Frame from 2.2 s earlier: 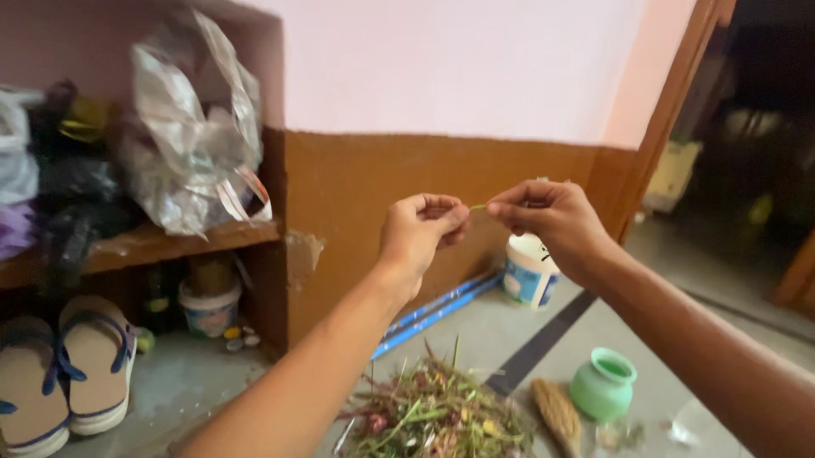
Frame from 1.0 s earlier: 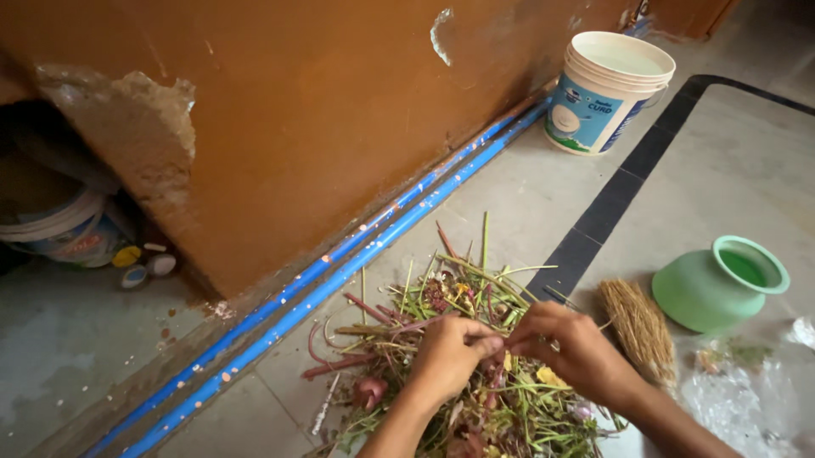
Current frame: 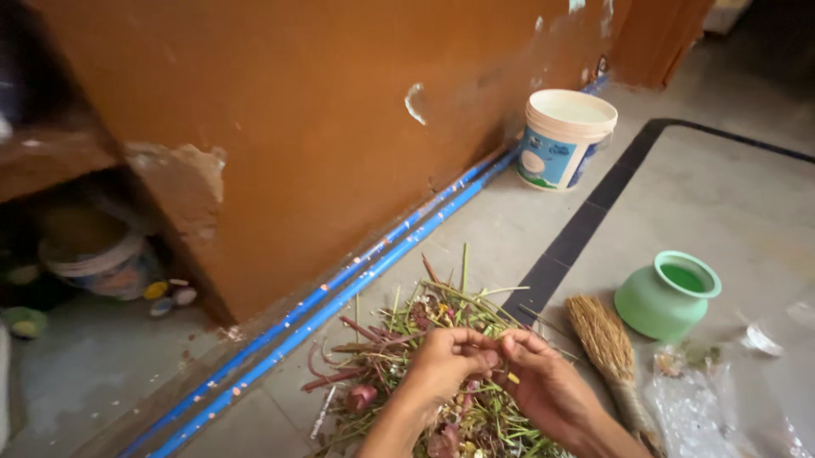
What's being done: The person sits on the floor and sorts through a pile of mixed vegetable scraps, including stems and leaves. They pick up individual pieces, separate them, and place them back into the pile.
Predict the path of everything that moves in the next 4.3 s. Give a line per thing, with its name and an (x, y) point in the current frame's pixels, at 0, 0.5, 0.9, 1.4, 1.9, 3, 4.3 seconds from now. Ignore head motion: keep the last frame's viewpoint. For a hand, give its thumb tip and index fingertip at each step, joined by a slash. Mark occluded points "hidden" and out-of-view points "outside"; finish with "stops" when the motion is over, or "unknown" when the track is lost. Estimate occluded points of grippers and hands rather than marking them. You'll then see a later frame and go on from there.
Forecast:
short thin green stem: (498, 343) (499, 361) (503, 367) (485, 364) (486, 372) hidden hidden
left hand: (493, 359)/(496, 351) (495, 362)/(492, 365) (496, 369)/(487, 365) (474, 353)/(471, 354) (479, 373)/(477, 374) (471, 376)/(470, 380) (464, 396)/(469, 392)
right hand: (512, 343)/(505, 343) (510, 369)/(506, 359) (521, 352)/(515, 352) (492, 372)/(489, 366) (498, 375)/(493, 365) (521, 359)/(514, 358) (495, 386)/(489, 382)

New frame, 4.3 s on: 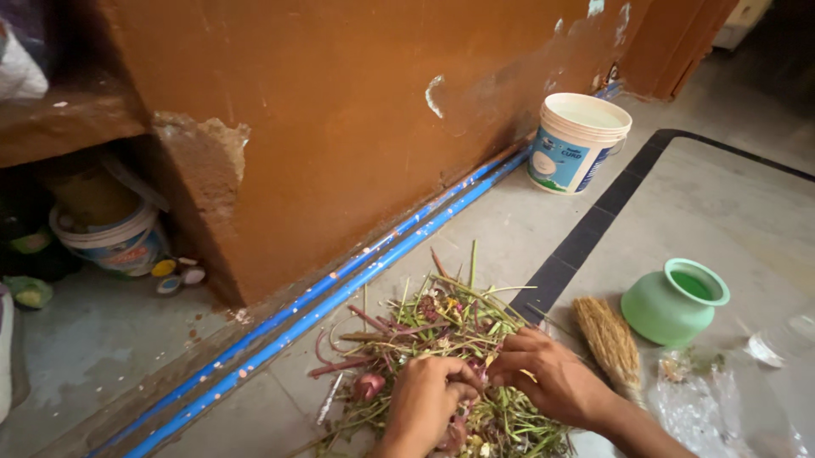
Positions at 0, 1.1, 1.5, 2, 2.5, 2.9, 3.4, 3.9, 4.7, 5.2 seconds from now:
long curved green stem: hidden hidden hidden hidden hidden hidden hidden (476, 299) (484, 307) (526, 306)
left hand: (469, 391)/(475, 387) (464, 363)/(467, 359) (428, 347)/(433, 340) (424, 386)/(416, 350) (433, 323)/(424, 311) (419, 303)/(420, 296) (450, 347)/(436, 338) (457, 351)/(448, 348) (450, 340)/(444, 338) (425, 328)/(426, 319)
right hand: (502, 381)/(496, 378) (501, 371)/(491, 366) (511, 346)/(511, 341) (503, 334)/(502, 327) (450, 345)/(449, 320) (461, 320)/(465, 311) (460, 325)/(458, 301) (464, 330)/(460, 327) (472, 334)/(467, 331) (519, 323)/(511, 310)

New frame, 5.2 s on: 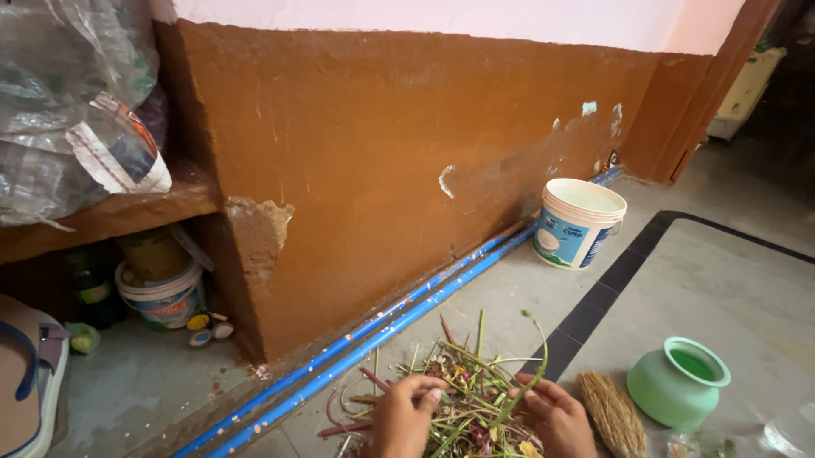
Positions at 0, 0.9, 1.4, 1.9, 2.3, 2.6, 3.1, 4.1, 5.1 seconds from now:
long curved green stem: (536, 375) (475, 375) (550, 362) hidden hidden hidden hidden hidden hidden
left hand: (438, 393)/(440, 384) (470, 411)/(465, 409) (465, 408)/(459, 406) (476, 410)/(463, 405) (492, 426)/(483, 415) (502, 424)/(495, 417) (488, 423)/(488, 420) (477, 447)/(473, 439) (458, 425)/(459, 418)
right hand: (530, 393)/(521, 379) (483, 414)/(475, 397) (549, 384)/(539, 385) (521, 394)/(513, 390) (513, 416)/(513, 414) (521, 415)/(519, 413) (509, 432)/(507, 431) (555, 402)/(539, 398) (485, 451)/(483, 451)

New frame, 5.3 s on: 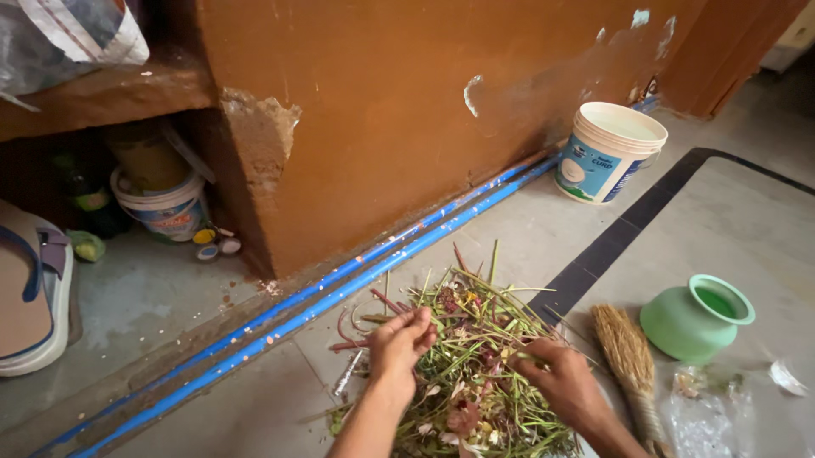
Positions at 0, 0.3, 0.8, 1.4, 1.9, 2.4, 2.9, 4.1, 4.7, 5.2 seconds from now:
left hand: (427, 317)/(429, 315) (454, 340)/(457, 338) (485, 360)/(486, 354) (491, 360)/(488, 352) (505, 364)/(502, 361) (481, 368)/(478, 362) (499, 364)/(495, 356) (510, 358)/(503, 352) (436, 331)/(438, 329) (485, 355)/(479, 359)
right hand: (518, 364)/(517, 365) (530, 342)/(539, 328) (505, 368)/(507, 335) (509, 356)/(504, 357) (517, 355)/(511, 358) (574, 333)/(564, 327) (505, 369)/(514, 340) (521, 351)/(512, 348) (498, 364)/(495, 360) (509, 371)/(501, 360)

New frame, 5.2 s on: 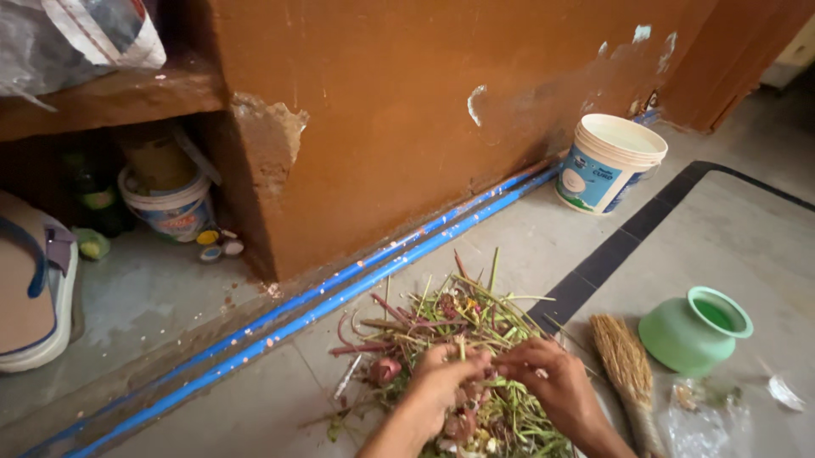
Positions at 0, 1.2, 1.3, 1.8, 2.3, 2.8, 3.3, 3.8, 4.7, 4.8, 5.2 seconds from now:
left hand: (484, 356)/(478, 361) (498, 364)/(490, 353) (494, 358)/(489, 346) (483, 341)/(480, 337) (568, 264)/(559, 253) (526, 257)/(521, 254) (507, 308)/(499, 307) (522, 334)/(515, 335) (514, 329)/(514, 327) (511, 318)/(509, 314) (491, 270)/(487, 268)
right hand: (507, 373)/(499, 361) (528, 346)/(524, 328) (531, 354)/(528, 342) (537, 395)/(536, 390) (580, 279)/(567, 265) (532, 254)/(530, 254) (518, 319)/(514, 315) (534, 342)/(525, 336) (531, 340)/(531, 332) (527, 333)/(525, 330) (518, 371)/(518, 368)

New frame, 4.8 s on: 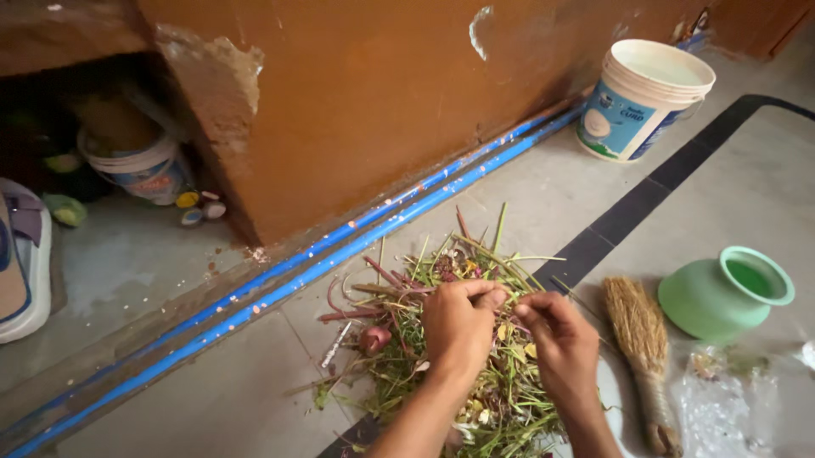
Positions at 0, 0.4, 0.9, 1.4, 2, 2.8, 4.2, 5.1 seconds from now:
left hand: (501, 292)/(500, 287) (480, 238)/(477, 234) (493, 291)/(496, 288) (478, 302)/(487, 272) (496, 285)/(483, 263) (448, 401)/(456, 381) (430, 368)/(427, 363) (457, 344)/(454, 341)
right hand: (519, 308)/(518, 304) (512, 345)/(512, 340) (532, 331)/(523, 312) (507, 305)/(513, 287) (554, 276)/(576, 268) (491, 406)/(488, 374) (567, 363)/(564, 354) (521, 346)/(514, 342)

